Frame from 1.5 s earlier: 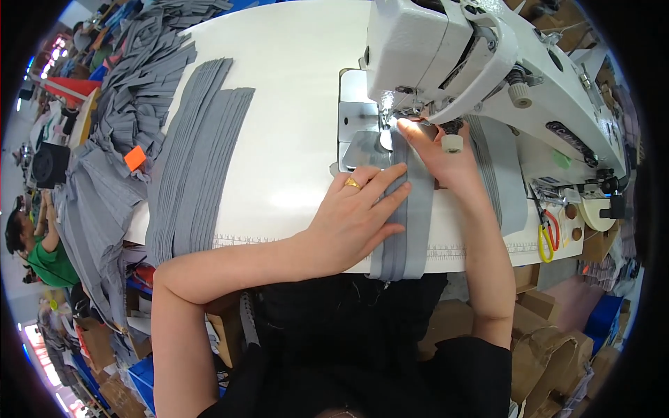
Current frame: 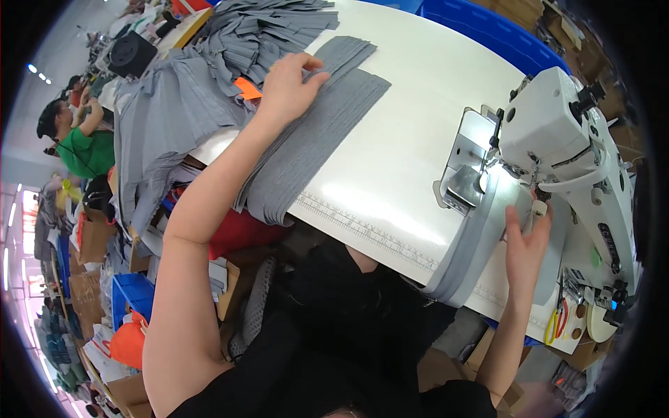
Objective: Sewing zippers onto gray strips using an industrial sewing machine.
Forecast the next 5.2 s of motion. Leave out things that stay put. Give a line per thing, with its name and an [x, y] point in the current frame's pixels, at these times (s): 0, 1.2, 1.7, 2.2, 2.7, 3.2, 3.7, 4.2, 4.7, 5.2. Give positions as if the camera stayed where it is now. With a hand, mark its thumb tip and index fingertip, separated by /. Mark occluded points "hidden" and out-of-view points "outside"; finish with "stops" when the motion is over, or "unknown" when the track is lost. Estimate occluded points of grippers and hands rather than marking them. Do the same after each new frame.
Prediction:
gray fabric strip: hidden [398, 207] [449, 258] [450, 267] [448, 241] stops
left hand: [330, 76]/[320, 68] [429, 119]/[436, 130] [464, 206]/[465, 205] [474, 223]/[478, 222] [476, 180]/[477, 185] [461, 197]/[469, 186] [461, 198]/[472, 185] [458, 206]/[472, 194] [457, 205]/[471, 191] [455, 200]/[472, 183]
right hand: [514, 210]/[535, 193] [395, 258]/[415, 224] [465, 228]/[487, 220] [472, 237]/[477, 232] [462, 223]/[462, 228] [467, 223]/[472, 222] [471, 212]/[479, 215] [473, 207]/[483, 213] [478, 204]/[487, 218] [480, 205]/[484, 219]

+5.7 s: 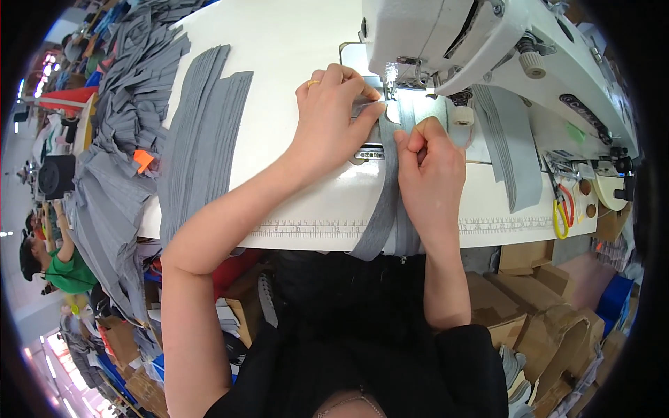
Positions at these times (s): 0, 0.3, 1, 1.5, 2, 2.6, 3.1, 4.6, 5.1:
gray zipper with light gray strip sewn on: [408, 230] [408, 230] [408, 230] [408, 230] [418, 190] [418, 193] stops
left hand: [376, 109]/[373, 96] [380, 103]/[371, 101] [384, 126]/[384, 110] [385, 148]/[380, 121] [372, 164]/[381, 126] [360, 163]/[381, 117] [375, 105]/[366, 102] [386, 163]/[378, 115] [387, 162]/[381, 119]
right hand: [400, 137]/[413, 150] [402, 130]/[410, 140] [399, 137]/[412, 138] [401, 154]/[412, 138] [411, 150]/[417, 138] [416, 155]/[396, 135] [418, 155]/[393, 134] [418, 156]/[392, 126] [427, 153]/[420, 134]

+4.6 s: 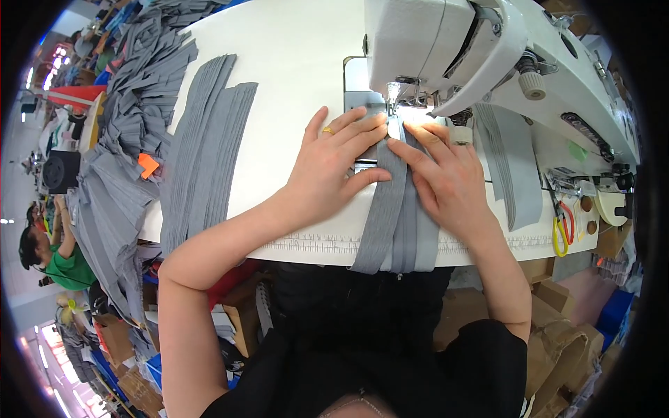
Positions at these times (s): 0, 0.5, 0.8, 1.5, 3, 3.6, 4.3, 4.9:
gray zipper with light gray strip sewn on: [415, 214] [419, 213] [421, 197] [414, 206] [403, 269] [404, 280] [406, 269] [401, 243]
gray fabric strip: [385, 204] [384, 208] [383, 198] [351, 238] [362, 291] [361, 295] [362, 282] [357, 251]
left hand: [387, 180]/[381, 132] [388, 180]/[384, 137] [381, 224]/[363, 197] [327, 270]/[355, 260] [395, 329]/[392, 314] [395, 328]/[387, 314] [393, 325]/[384, 316] [359, 274]/[348, 246]
right hand: [419, 174]/[394, 144] [428, 171]/[421, 153] [403, 270]/[419, 266] [384, 289]/[393, 295] [378, 350]/[388, 351] [387, 352]/[383, 351] [385, 357]/[383, 354] [372, 358]/[370, 356]

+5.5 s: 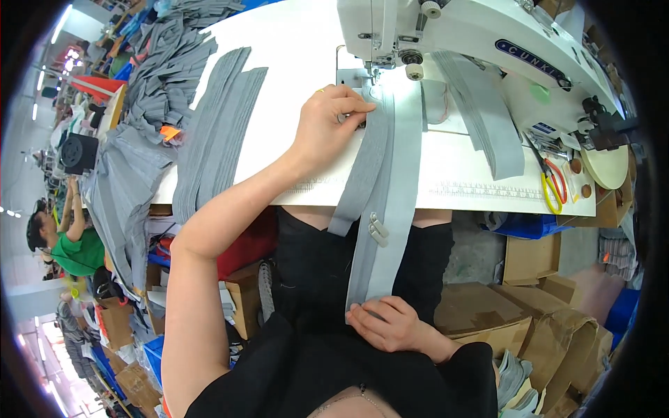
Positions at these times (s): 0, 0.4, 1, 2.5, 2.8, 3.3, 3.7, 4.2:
gray zipper with light gray strip sewn on: [393, 199] [392, 197] [393, 189] [395, 145] [395, 145] [396, 164] [403, 166] [407, 163]
gray fabric strip: [368, 162] [371, 162] [368, 162] [362, 147] [366, 148] [378, 143] [386, 145] [384, 146]
left hand: [356, 114]/[371, 107] [361, 115]/[371, 107] [369, 116]/[378, 106] [363, 118]/[376, 106] [368, 123]/[381, 108] [372, 140]/[384, 128] stops
right hand: [360, 317]/[356, 314] [357, 317]/[355, 313] [360, 305]/[357, 300] [364, 216]/[367, 203] [364, 212]/[368, 199] [400, 138]/[408, 121] [400, 116]/[412, 113] [401, 94]/[421, 96]

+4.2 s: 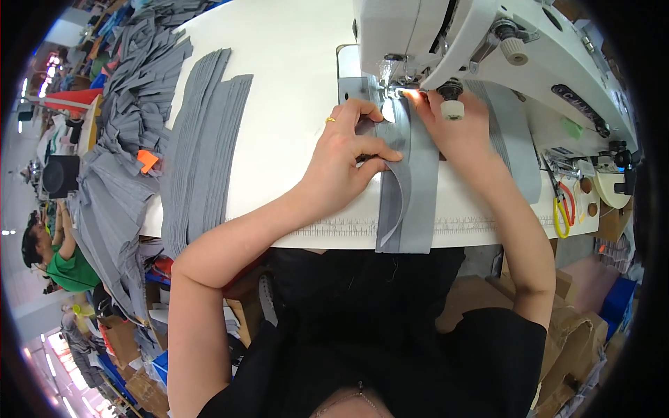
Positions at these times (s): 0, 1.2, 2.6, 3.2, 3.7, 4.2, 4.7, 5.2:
gray zipper with light gray strip sewn on: [416, 183] [410, 200] [421, 175] [420, 173] [417, 168] [421, 166] [422, 147] [418, 129]
gray fabric strip: [395, 172] [386, 149] [385, 177] [371, 169] [370, 169] [393, 172] [394, 153] [394, 143]
left hand: [380, 165]/[392, 158] [395, 159]/[399, 149] [373, 142]/[391, 131] [368, 137]/[379, 129] [365, 132]/[378, 124] [373, 143]/[387, 132] [375, 140]/[392, 124] [378, 142]/[392, 125]
right hand: [412, 103]/[434, 105] [407, 253]/[402, 233] [395, 250]/[389, 238] [396, 239]/[392, 225] [399, 237]/[396, 223] [398, 240]/[393, 226] [402, 213]/[395, 200] [402, 187]/[395, 174]

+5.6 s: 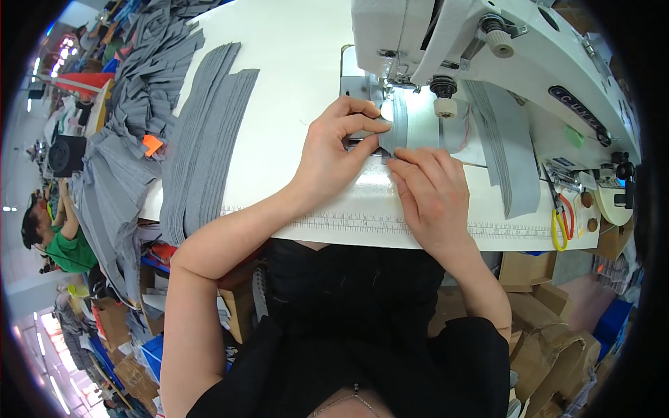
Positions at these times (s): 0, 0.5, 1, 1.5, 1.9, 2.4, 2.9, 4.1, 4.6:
gray zipper with light gray strip sewn on: [414, 123] [418, 115] [413, 100] [382, 47] [355, 10] stops
gray fabric strip: [388, 136] [389, 126] [392, 107] [378, 79] [367, 58] [352, 34] stops
light gray fabric strip: hidden hidden hidden hidden [517, 137] [452, 215] [431, 209] [368, 222] [363, 284]
gray zipper with metal sliders: hidden hidden hidden hidden hidden hidden hidden [232, 118] [272, 152]
left hand: [376, 140]/[388, 127] [380, 139]/[388, 129] [376, 122]/[375, 119] [372, 107]/[371, 106] [375, 102]/[374, 98] [448, 163]/[441, 170] [426, 205]/[437, 187] [306, 192]/[313, 185] [306, 167]/[330, 206]
right hand: [401, 181]/[397, 164] [411, 172]/[405, 161] [421, 149]/[415, 149] [447, 144]/[441, 138] [525, 158]/[529, 158] [468, 239]/[470, 233] [463, 170]/[459, 180] [390, 203]/[368, 189] [386, 246]/[368, 235]

